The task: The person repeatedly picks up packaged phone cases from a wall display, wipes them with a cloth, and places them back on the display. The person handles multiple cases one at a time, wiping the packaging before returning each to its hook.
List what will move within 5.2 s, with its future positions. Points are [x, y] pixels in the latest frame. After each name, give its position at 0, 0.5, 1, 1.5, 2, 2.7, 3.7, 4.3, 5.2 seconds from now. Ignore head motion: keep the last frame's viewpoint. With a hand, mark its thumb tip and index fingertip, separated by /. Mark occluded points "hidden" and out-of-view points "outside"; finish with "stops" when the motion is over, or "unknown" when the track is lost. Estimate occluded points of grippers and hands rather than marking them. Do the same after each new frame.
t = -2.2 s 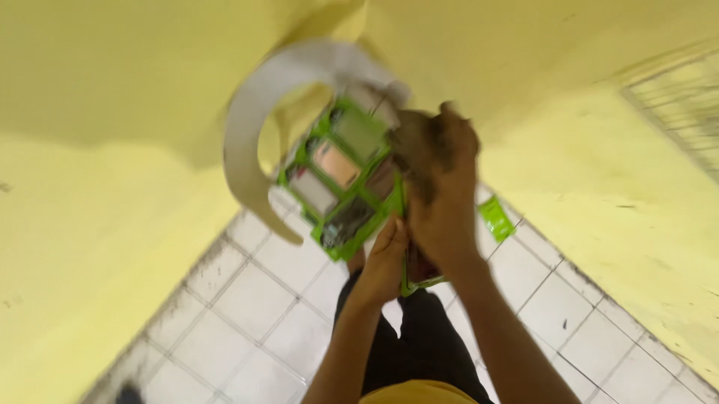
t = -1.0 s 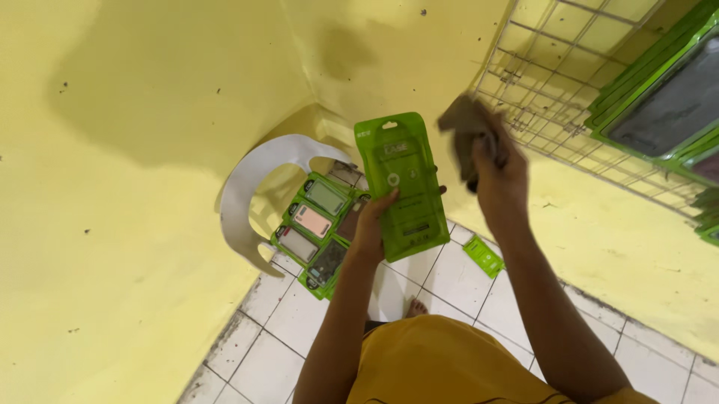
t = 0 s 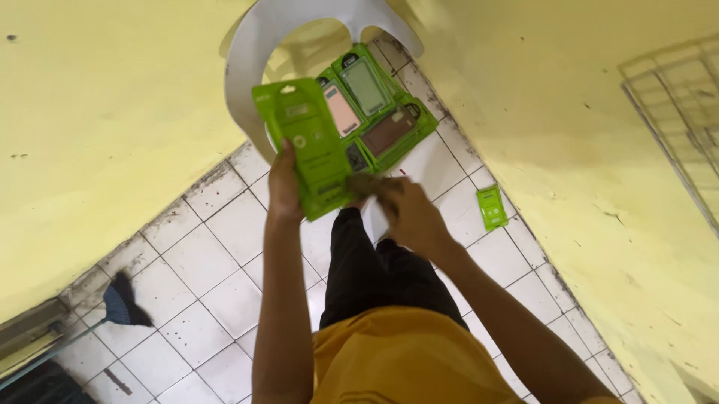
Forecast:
brown wiping cloth: [371, 189] [383, 144] [389, 172] [389, 172] [389, 172] [389, 172] [389, 172] [389, 172] [446, 230]
maroon phone case in green package: [306, 146] [353, 213] [431, 206] outside hidden hidden hidden hidden hidden
camouflage phone case in green package: [355, 157] [355, 157] [355, 157] hidden hidden hidden hidden [362, 236] [363, 244]
left hand: [284, 141]/[310, 135] [334, 202]/[350, 199] [436, 198]/[430, 175] outside unknown
right hand: [383, 206]/[376, 189] [392, 162]/[396, 137] [485, 213]/[461, 201] outside unknown

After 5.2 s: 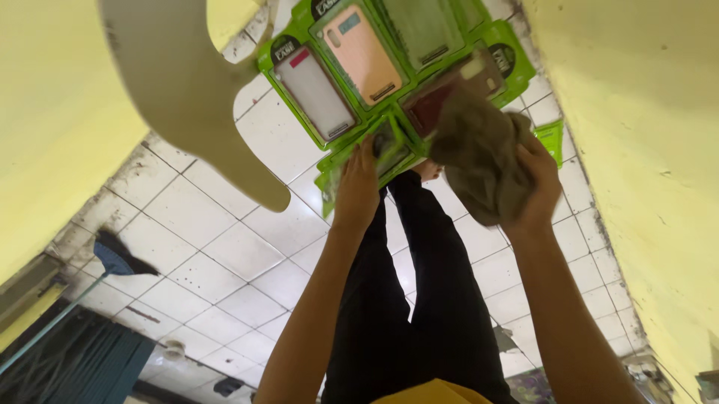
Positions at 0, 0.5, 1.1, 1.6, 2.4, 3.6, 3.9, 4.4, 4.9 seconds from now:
brown wiping cloth: [477, 151] [510, 175] [456, 236] [526, 178] [511, 273] [461, 178] [339, 217] [396, 106] [383, 106]
camouflage phone case in green package: [365, 160] [437, 225] [464, 246] [446, 242] [513, 111] [432, 84] [279, 41] [337, 187] [394, 180]
left hand: [368, 172]/[369, 132] [402, 168]/[438, 154] [419, 83]/[503, 47] [446, 152]/[498, 115] [453, 150]/[509, 168] [392, 74]/[441, 53] [219, 37]/[259, 4] [324, 188]/[326, 171] [388, 185]/[384, 159]
right hand: [526, 153]/[508, 125] [432, 150]/[473, 85] [387, 212]/[416, 149] [512, 117]/[559, 72] [571, 194]/[505, 176] [409, 140]/[405, 55] [358, 226]/[338, 202] [396, 121]/[404, 102] [445, 166]/[429, 162]

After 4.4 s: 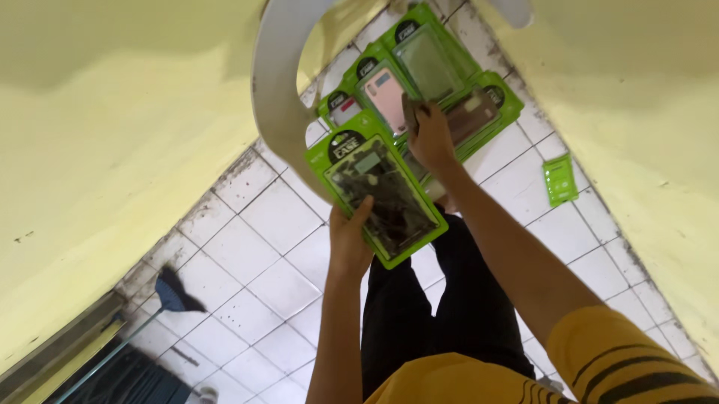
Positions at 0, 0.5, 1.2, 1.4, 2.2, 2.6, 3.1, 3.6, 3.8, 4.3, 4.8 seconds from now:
brown wiping cloth: [412, 114] [403, 117] [403, 117] [403, 117] [403, 117] [403, 117] [403, 117] [403, 117] [374, 66] [373, 71] [404, 120]
camouflage phone case in green package: [376, 193] [425, 178] hidden hidden hidden hidden hidden hidden hidden hidden hidden
translucent gray phone case in green package: [416, 166] hidden hidden hidden hidden hidden hidden [388, 147] [383, 149] [388, 152] [411, 174]
left hand: [365, 196]/[363, 182] [420, 183]/[411, 162] unknown
right hand: [412, 128]/[416, 110] [465, 159]/[449, 158] unknown

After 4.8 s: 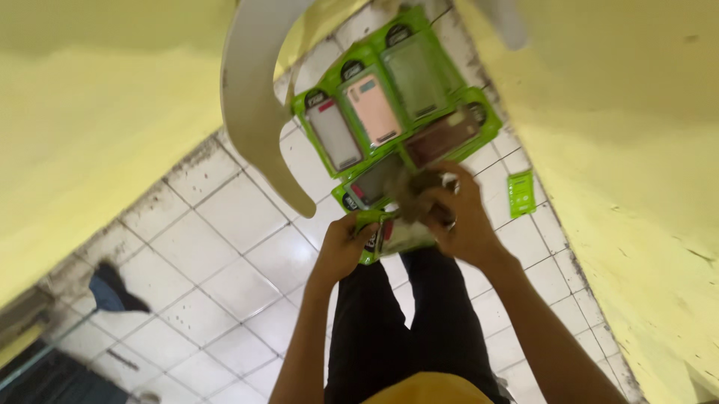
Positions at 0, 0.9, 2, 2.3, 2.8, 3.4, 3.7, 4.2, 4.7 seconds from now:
brown wiping cloth: [418, 193] hidden outside hidden [405, 355] [388, 167] [381, 149] [473, 267] [473, 267]
translucent gray phone case in green package: [399, 233] [530, 219] [511, 228] [505, 250] [379, 169] [312, 278] [325, 269] [579, 252] hidden
left hand: [374, 226]/[376, 217] [477, 218]/[500, 197] [485, 234]/[545, 205] [485, 254]/[541, 207] [338, 164]/[401, 132] [282, 269]/[321, 238] [302, 252]/[344, 229] [610, 241]/[612, 182] unknown
right hand: [428, 213]/[430, 194] [584, 280]/[630, 242] [490, 330]/[504, 297] outside [389, 305]/[384, 262] [395, 176]/[400, 160] [397, 177]/[400, 158] [547, 294]/[562, 266] outside

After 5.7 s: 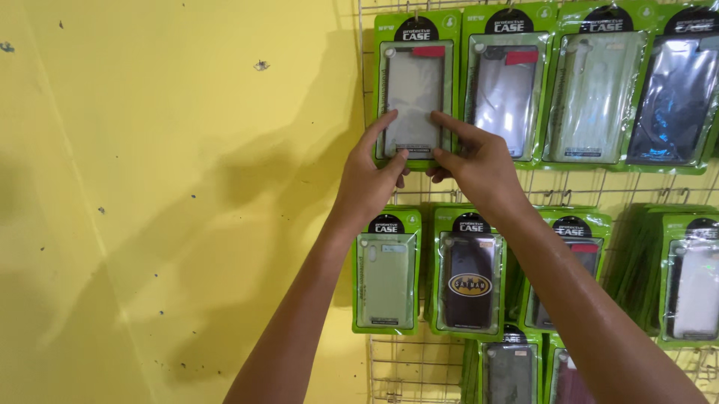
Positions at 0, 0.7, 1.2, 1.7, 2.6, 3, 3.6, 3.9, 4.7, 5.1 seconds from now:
left hand: [406, 155]/[398, 112] [313, 351]/[312, 331] outside outside outside outside outside outside outside outside
right hand: [435, 153]/[434, 115] [378, 347]/[364, 315] outside outside outside outside outside outside outside outside

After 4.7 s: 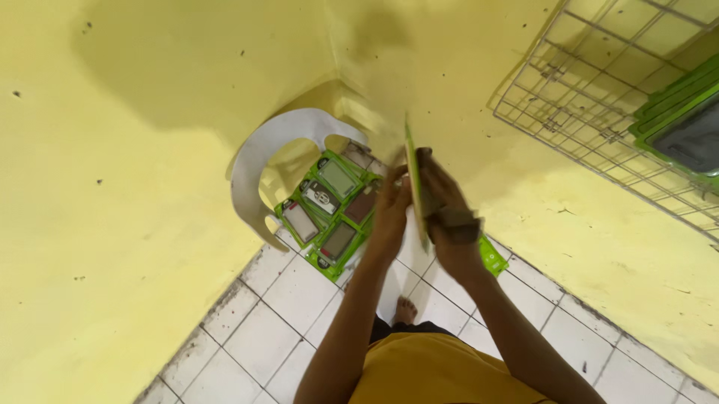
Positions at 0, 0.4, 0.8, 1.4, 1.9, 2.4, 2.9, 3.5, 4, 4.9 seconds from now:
brown wiping cloth: [444, 202] [477, 176] [324, 190] [353, 211] [339, 194] [335, 217] [335, 217] hidden hidden hidden
pink phone case in green package: [417, 189] [400, 194] [323, 160] [254, 215] [299, 226] [338, 207] outside hidden hidden hidden
left hand: [396, 178]/[387, 159] [387, 202]/[413, 187] [305, 189]/[331, 176] [218, 222]/[267, 203] [294, 235]/[298, 231] [334, 212]/[337, 200] [641, 321]/[678, 179] unknown
right hand: [430, 215]/[425, 174] [462, 194]/[459, 148] [341, 225]/[318, 192] [350, 221]/[355, 224] [344, 206]/[350, 206] [397, 229]/[385, 230] [669, 345]/[664, 312] unknown

